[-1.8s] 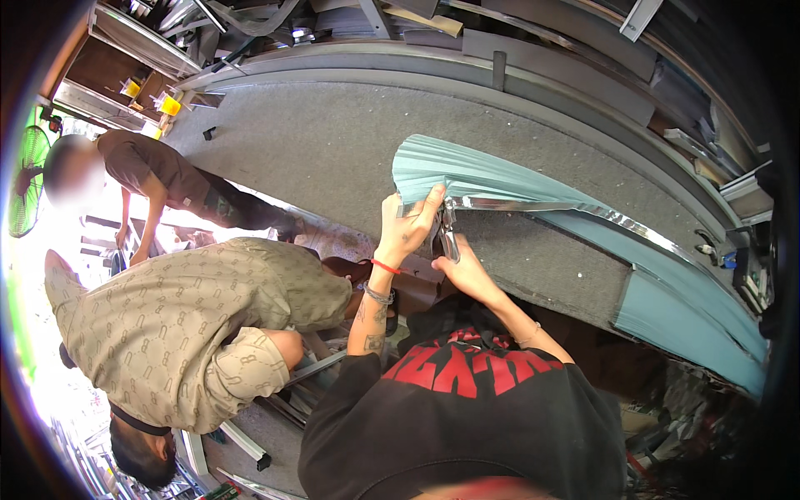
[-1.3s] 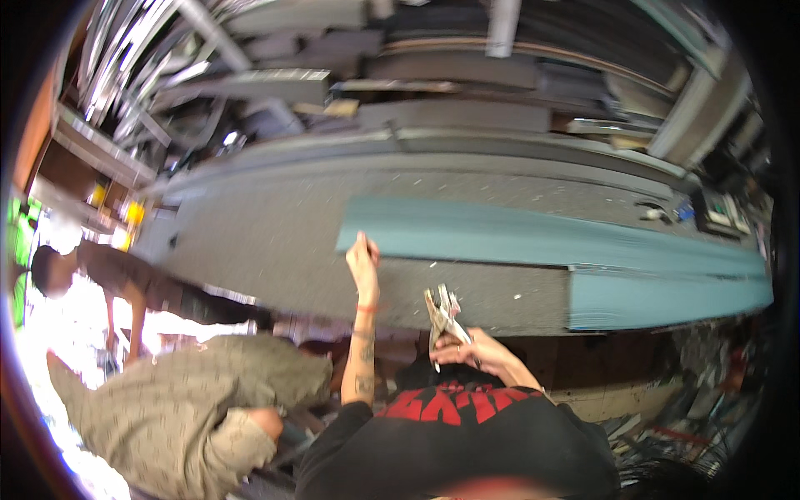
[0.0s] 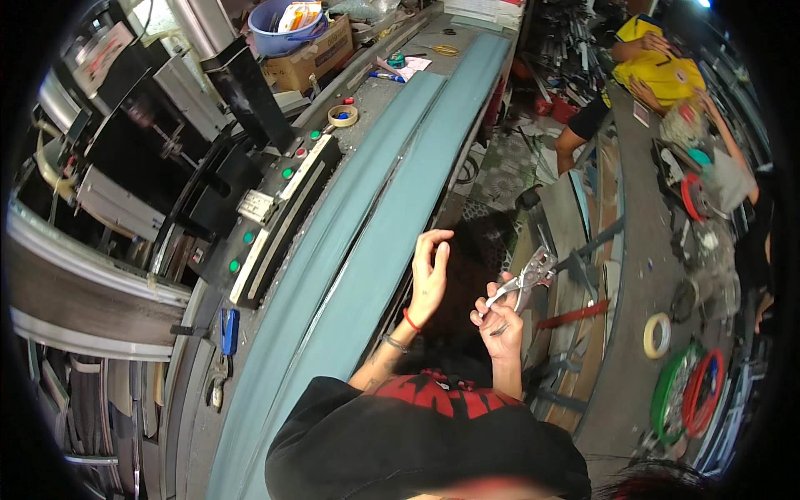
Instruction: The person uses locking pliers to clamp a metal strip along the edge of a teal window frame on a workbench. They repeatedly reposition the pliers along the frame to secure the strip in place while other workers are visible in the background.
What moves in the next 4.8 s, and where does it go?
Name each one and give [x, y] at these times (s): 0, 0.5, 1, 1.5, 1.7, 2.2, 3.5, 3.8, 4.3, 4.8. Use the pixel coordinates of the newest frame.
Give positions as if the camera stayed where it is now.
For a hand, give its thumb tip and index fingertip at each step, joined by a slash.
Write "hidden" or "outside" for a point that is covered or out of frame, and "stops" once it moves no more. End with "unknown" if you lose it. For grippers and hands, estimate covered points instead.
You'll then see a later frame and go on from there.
silver locking pliers: [521, 282] [521, 138] [493, 93] [459, 71] [450, 71] [437, 74] [451, 83] [454, 88] [442, 56] [438, 56]
teal pleated blind with metal strip: [312, 231] [343, 196] [354, 170] [359, 167] [363, 165] [371, 149] [367, 140] [376, 116] [374, 128] [376, 125]
left hand: [445, 246]/[450, 238] [411, 142]/[406, 131] [421, 125]/[414, 119] [430, 111]/[427, 101] [426, 108]/[425, 104] [422, 97]/[420, 96] [419, 82]/[427, 89] [420, 67]/[430, 75] [425, 80]/[436, 84] [431, 77]/[423, 76]
right hand: [496, 307]/[505, 272] [512, 159]/[506, 140] [493, 107]/[482, 98] [470, 84]/[452, 81] [464, 83]/[444, 81] [452, 89]/[432, 82] [475, 92]/[451, 86] [477, 98]/[454, 92] [466, 69]/[441, 68] [460, 65]/[437, 67]

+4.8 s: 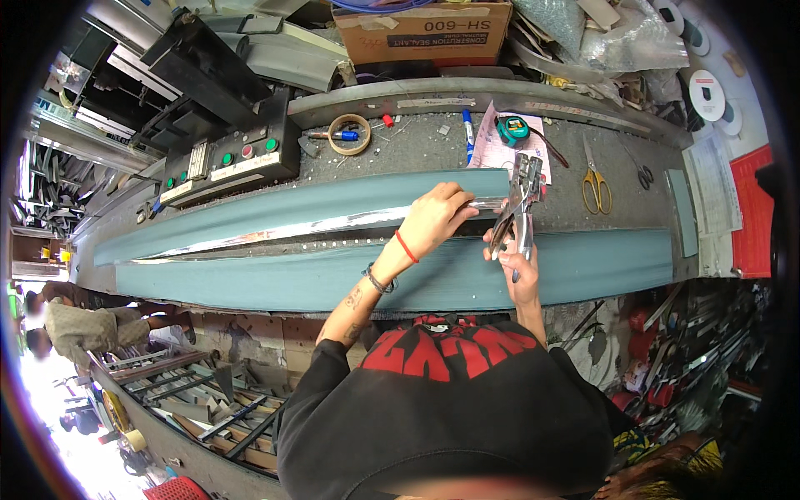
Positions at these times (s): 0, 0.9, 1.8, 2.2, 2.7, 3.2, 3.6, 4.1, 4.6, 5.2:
silver locking pliers: [519, 204] [507, 212] [511, 220] [512, 228] [497, 262] [484, 261] [486, 262] [485, 260] [490, 257] [482, 258]
teal pleated blind with metal strip: [281, 212] [286, 212] [283, 211] [286, 210] [299, 205] [302, 209] [296, 207] [293, 210] [306, 208] [307, 207]
left hand: [474, 212]/[470, 199] [468, 217]/[468, 213] [473, 235]/[476, 222] [469, 232]/[477, 246] [471, 194]/[472, 219] [480, 214]/[479, 235] [480, 218]/[480, 238] [481, 219]/[483, 239] [477, 229]/[490, 228] [474, 230]/[480, 224]
right hand: [509, 256]/[502, 212] [498, 266]/[495, 223] [505, 263]/[495, 234] [509, 278]/[497, 242] [475, 318]/[496, 258] [464, 304]/[481, 253] [467, 301]/[485, 249] [465, 301]/[486, 246] [477, 272]/[484, 249] [462, 285]/[468, 262]

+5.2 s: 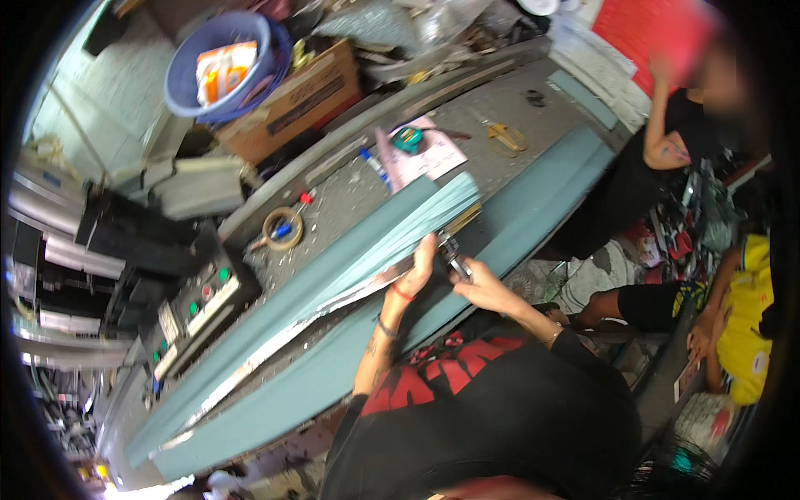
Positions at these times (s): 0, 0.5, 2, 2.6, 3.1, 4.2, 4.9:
silver locking pliers: [452, 255] [470, 267] [423, 318] [306, 410] [280, 383] [234, 373] [241, 374]
teal pleated blind with metal strip: [285, 307] [277, 317] [255, 340] [222, 377] [225, 375] [212, 379] [206, 385]
left hand: [430, 236]/[431, 229] [410, 229]/[418, 231] [229, 380]/[234, 380] [232, 386]/[241, 388] [231, 384]/[238, 387] [226, 381]/[230, 379] [230, 394]/[224, 386]
right hand: [453, 288]/[444, 267] [485, 311]/[467, 295] [447, 340]/[418, 336] [330, 442]/[305, 421] [301, 418]/[280, 397] [240, 400]/[235, 366] [246, 402]/[239, 371]

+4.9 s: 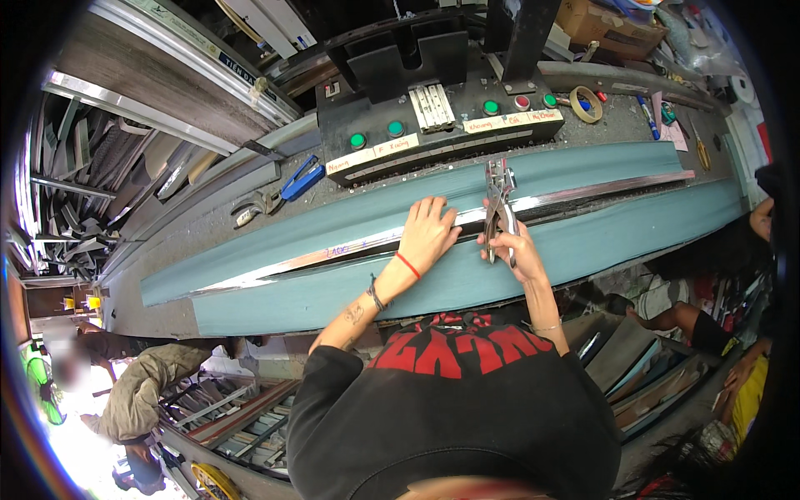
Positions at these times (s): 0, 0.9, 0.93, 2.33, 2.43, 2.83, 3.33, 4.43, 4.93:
silver locking pliers: [500, 207] [559, 271] [547, 272] [483, 265] [484, 266] [484, 264] [490, 266] [488, 331] [440, 336]
teal pleated blind with metal strip: [419, 205] [419, 205] [419, 202] [417, 215] [418, 216] [420, 212] [419, 216] [413, 220] [333, 231]
left hand: [457, 228]/[455, 215] [445, 205]/[460, 217] [444, 203]/[460, 215] [468, 227]/[473, 249] [471, 229]/[472, 249] [464, 226]/[476, 236] [473, 228]/[486, 240] [419, 240]/[442, 243] [252, 272]/[255, 274]
right hand: [495, 242]/[485, 205] [543, 322]/[535, 250] [532, 325]/[526, 256] [474, 311]/[479, 250] [474, 311]/[481, 250] [475, 302]/[476, 265] [478, 289]/[478, 281] [503, 375]/[482, 347] [449, 365]/[429, 340]

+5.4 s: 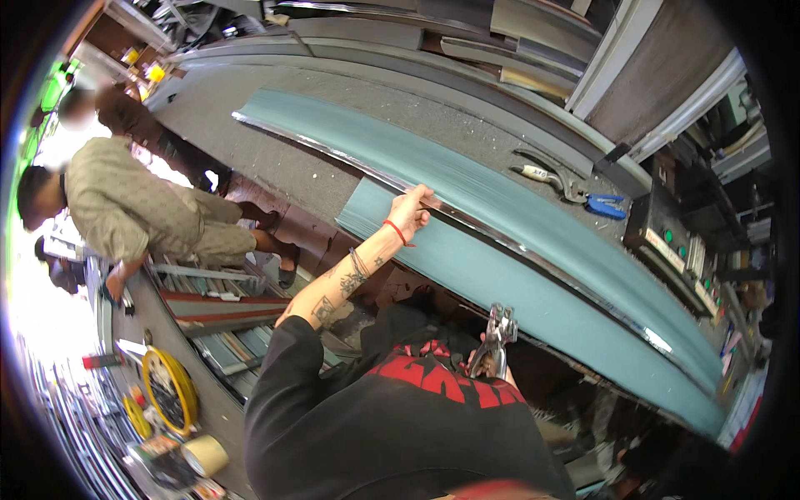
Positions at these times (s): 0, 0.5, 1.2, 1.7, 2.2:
silver locking pliers: [495, 340] [492, 232] [490, 216] [459, 253] [457, 248]
teal pleated blind with metal strip: [535, 227] [524, 227] [525, 228] [506, 207] [492, 198]
left hand: [425, 187]/[430, 196] [433, 192]/[436, 205] [437, 189]/[439, 205] [458, 190]/[462, 208] [465, 197]/[460, 220]
right hand: [481, 363]/[474, 331] [464, 267]/[474, 234] [485, 247]/[478, 214] [426, 288]/[447, 252] [424, 275]/[462, 249]

